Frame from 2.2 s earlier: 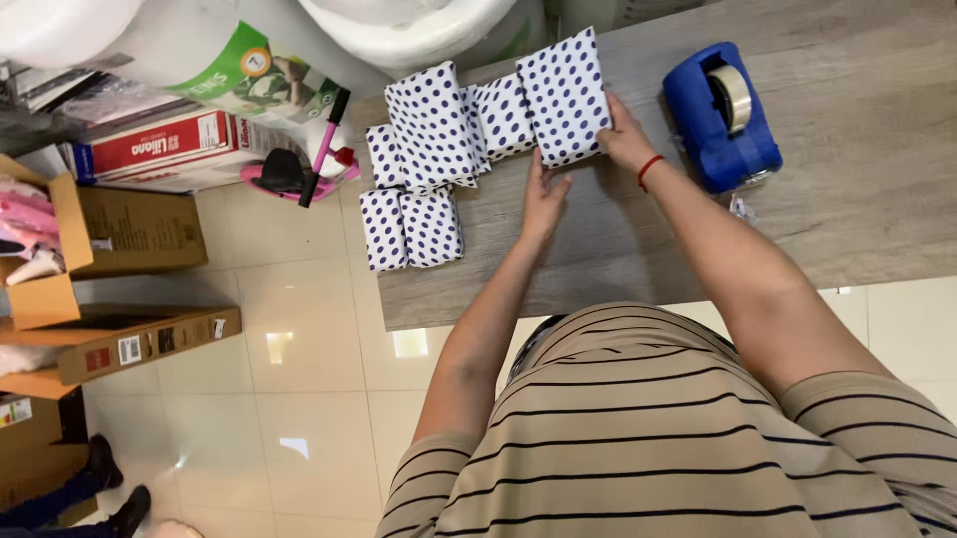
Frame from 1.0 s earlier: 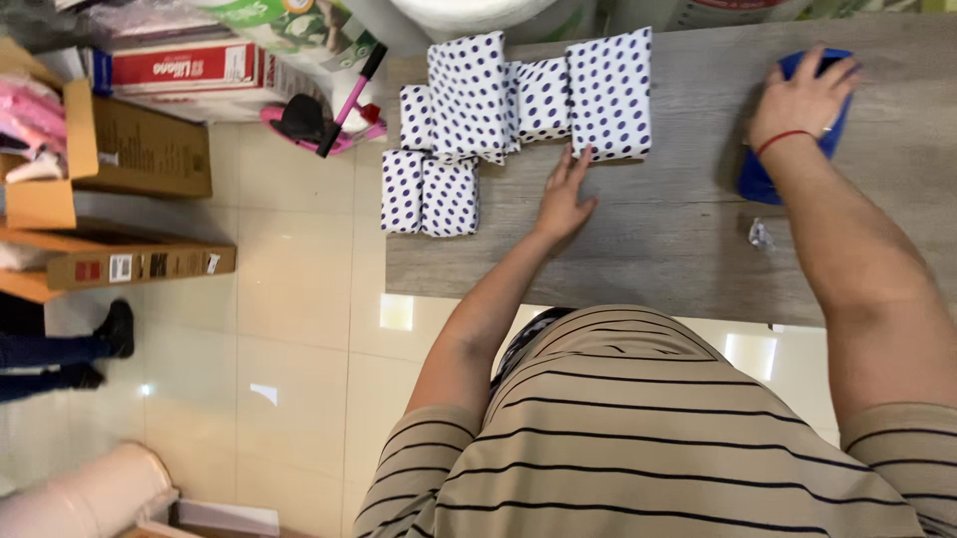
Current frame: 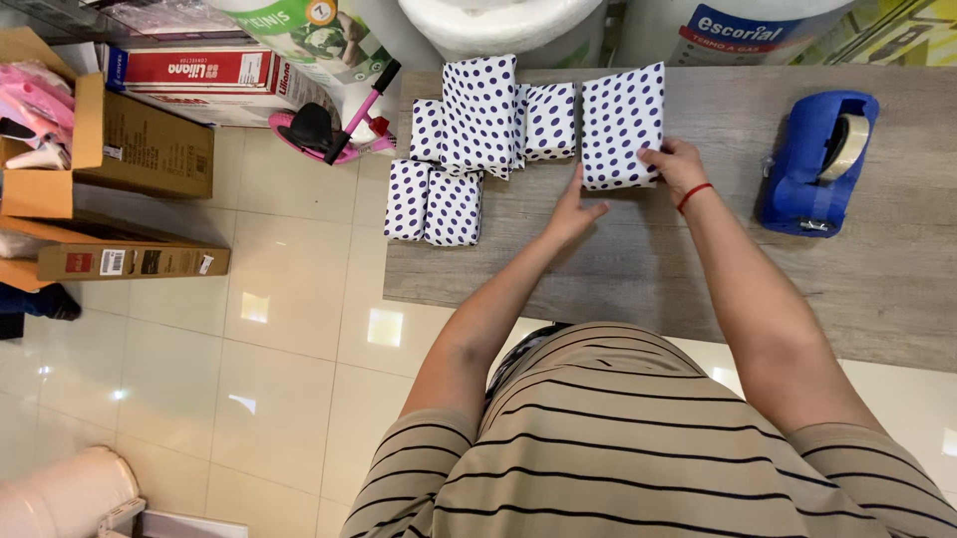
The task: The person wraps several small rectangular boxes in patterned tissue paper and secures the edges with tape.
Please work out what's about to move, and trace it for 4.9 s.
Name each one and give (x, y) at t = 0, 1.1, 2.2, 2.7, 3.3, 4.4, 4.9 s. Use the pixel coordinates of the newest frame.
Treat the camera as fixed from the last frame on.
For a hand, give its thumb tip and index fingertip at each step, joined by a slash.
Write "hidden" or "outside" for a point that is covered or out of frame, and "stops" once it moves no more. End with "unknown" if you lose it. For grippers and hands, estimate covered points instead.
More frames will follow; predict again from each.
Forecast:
polka-dot wrapping paper: (622, 127) (655, 218) (640, 216) (647, 219) (640, 224) (632, 213) (627, 214)
left hand: (614, 204)/(583, 161) (599, 251)/(597, 244) (601, 206)/(600, 191) (605, 213)/(602, 208) (617, 219)/(626, 199) (665, 250)/(664, 191) (660, 250)/(658, 191)
right hand: (631, 148)/(649, 139) (646, 225)/(700, 203) (620, 256)/(622, 205) (626, 259)/(621, 208) (649, 219)/(646, 175) (687, 217)/(687, 212) (693, 222)/(694, 214)

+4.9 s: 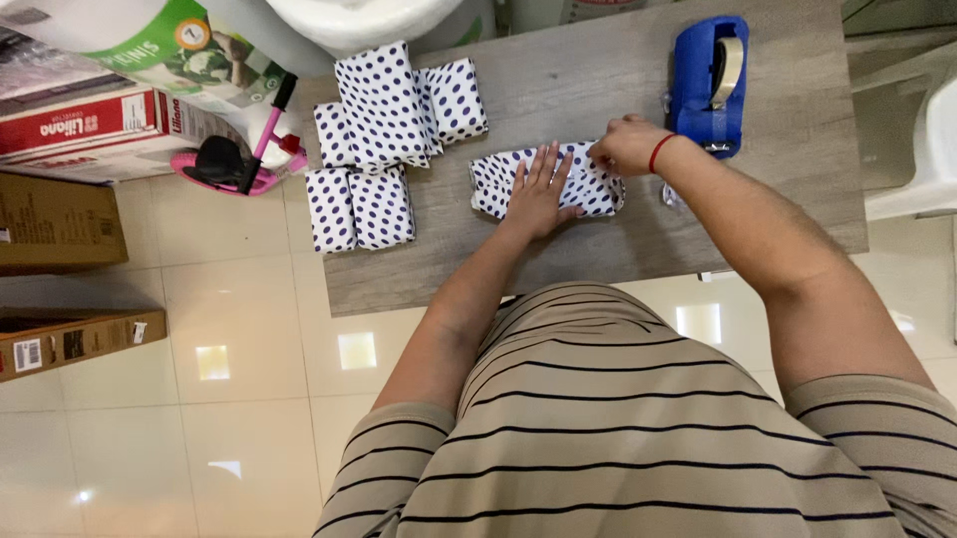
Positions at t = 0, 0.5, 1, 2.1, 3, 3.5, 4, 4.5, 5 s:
polka-dot wrapping paper: (547, 181) (551, 181) (571, 184) (558, 153) stops
left hand: (586, 208)/(570, 153) (573, 215)/(564, 159) (551, 210)/(535, 168) (554, 171)/(555, 120) (549, 214)/(531, 168) (557, 223)/(537, 179) (560, 193)/(535, 153) (566, 177)/(561, 162) (547, 172)/(545, 175)
right hand: (610, 175)/(609, 168) (614, 187)/(606, 161) (610, 196)/(584, 163) (564, 194)/(569, 129) (569, 203)/(570, 126) (567, 207)/(579, 131) (561, 182)/(574, 136) (564, 185)/(572, 133) (558, 195)/(572, 136)

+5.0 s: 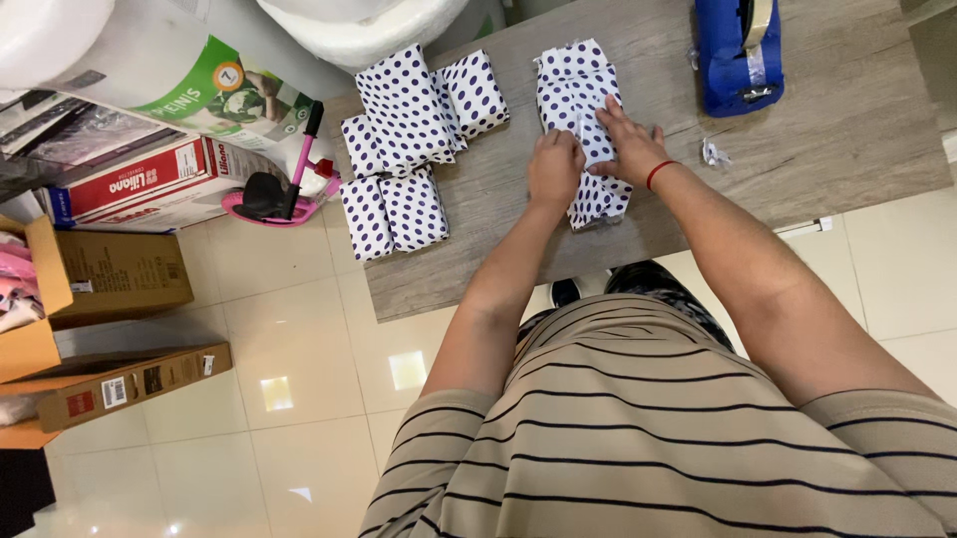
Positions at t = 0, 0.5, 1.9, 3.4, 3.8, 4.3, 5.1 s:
polka-dot wrapping paper: (582, 130) (588, 142) (584, 179) (605, 171) (591, 185) (588, 190) (591, 198)
light blue product box: hidden hidden hidden (592, 176) (598, 87) (543, 50) (534, 65)
left hand: (576, 151)/(574, 155) (530, 176)/(516, 153) (545, 229)/(534, 151) (555, 223)/(557, 182) (566, 255)/(555, 183) (561, 266)/(558, 193) (505, 242)/(467, 218)
right hand: (590, 172)/(597, 110) (596, 178)/(601, 118) (611, 201)/(634, 139) (570, 234)/(589, 155) (621, 104)/(629, 71) (569, 66)/(560, 43) (700, 194)/(699, 181)

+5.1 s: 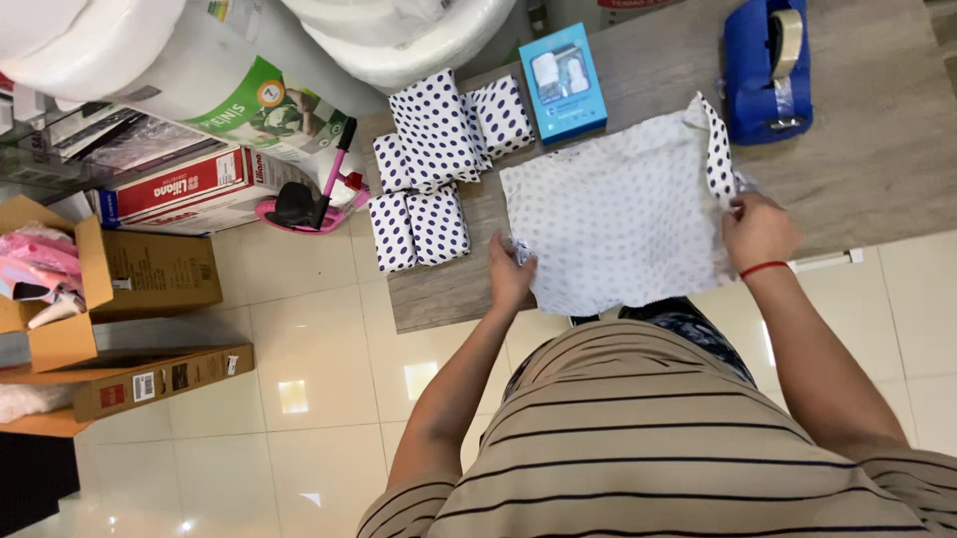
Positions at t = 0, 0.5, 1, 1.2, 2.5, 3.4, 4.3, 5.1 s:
polka-dot wrapping paper: (621, 217) (761, 188) outside outside outside outside (817, 147) (817, 147)
polka-dot wrapped box: (434, 129) (434, 129) (434, 129) (434, 129) (434, 129) (434, 129) (437, 125) (584, 180)
left hand: (532, 257)/(496, 231) (553, 226)/(518, 212) (778, 45)/(743, 44) (861, 20)/(827, 18) (822, 136)/(855, 73) (804, 151)/(854, 83) (431, 166)/(402, 156) (568, 218)/(516, 178)
right hand: (732, 216)/(731, 204) (874, 199)/(890, 209) outside outside (936, 232)/(946, 231) (942, 221)/outside (458, 146)/(478, 152) (635, 190)/(642, 194)

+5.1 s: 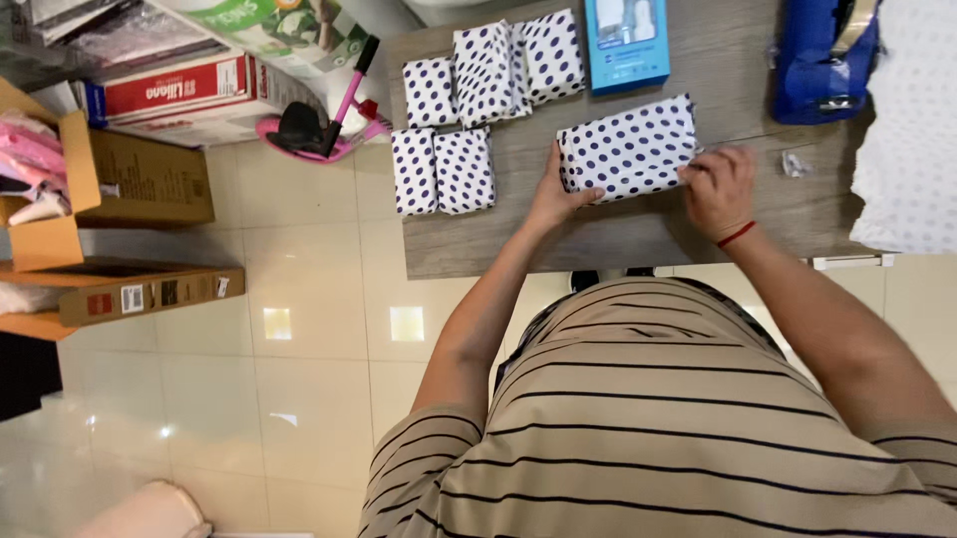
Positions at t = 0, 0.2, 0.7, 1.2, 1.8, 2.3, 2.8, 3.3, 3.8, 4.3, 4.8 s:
polka-dot wrapped box: (628, 149) (634, 159) (641, 159) (642, 157) (644, 156) (648, 155) (642, 154) (631, 158) (634, 155) stops
left hand: (606, 188)/(554, 136) (601, 188)/(570, 146) (586, 185)/(584, 139) (594, 155)/(588, 153) (599, 164)/(602, 156) (582, 156)/(590, 157) (626, 187)/(631, 141) (666, 190)/(666, 140) (682, 187)/(697, 156) stops
right hand: (681, 167)/(687, 173) (681, 182)/(684, 181) (604, 197)/(606, 144) (603, 198)/(602, 140) (603, 195)/(612, 139) (606, 196)/(614, 139) (618, 189)/(617, 153) (690, 165)/(709, 139) (705, 155)/(708, 150) (713, 152)/(713, 157) (718, 129)/(725, 135)

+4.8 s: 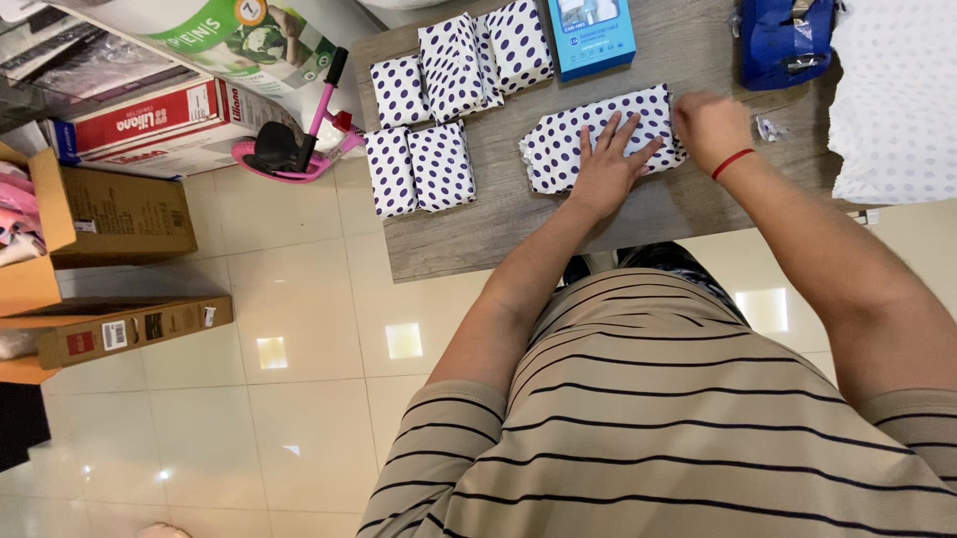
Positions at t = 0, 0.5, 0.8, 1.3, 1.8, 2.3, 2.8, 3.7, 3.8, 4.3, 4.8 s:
left hand: (644, 169)/(661, 139) (646, 165)/(662, 137) (644, 167)/(660, 139) (643, 168)/(660, 141) (642, 171)/(659, 141) (643, 169)/(658, 139) (639, 171)/(658, 140) (641, 166)/(663, 133) (640, 168)/(661, 132) (607, 171)/(635, 143) (521, 159)/(515, 135)
right hand: (676, 109)/(683, 115) (662, 115)/(671, 117) (661, 115)/(665, 110) (666, 113)/(666, 112) (672, 112)/(662, 117) (670, 115)/(660, 109) (666, 117)/(666, 114) (660, 120)/(670, 122) (660, 121)/(672, 125) (723, 103)/(717, 92) (620, 155)/(643, 101)

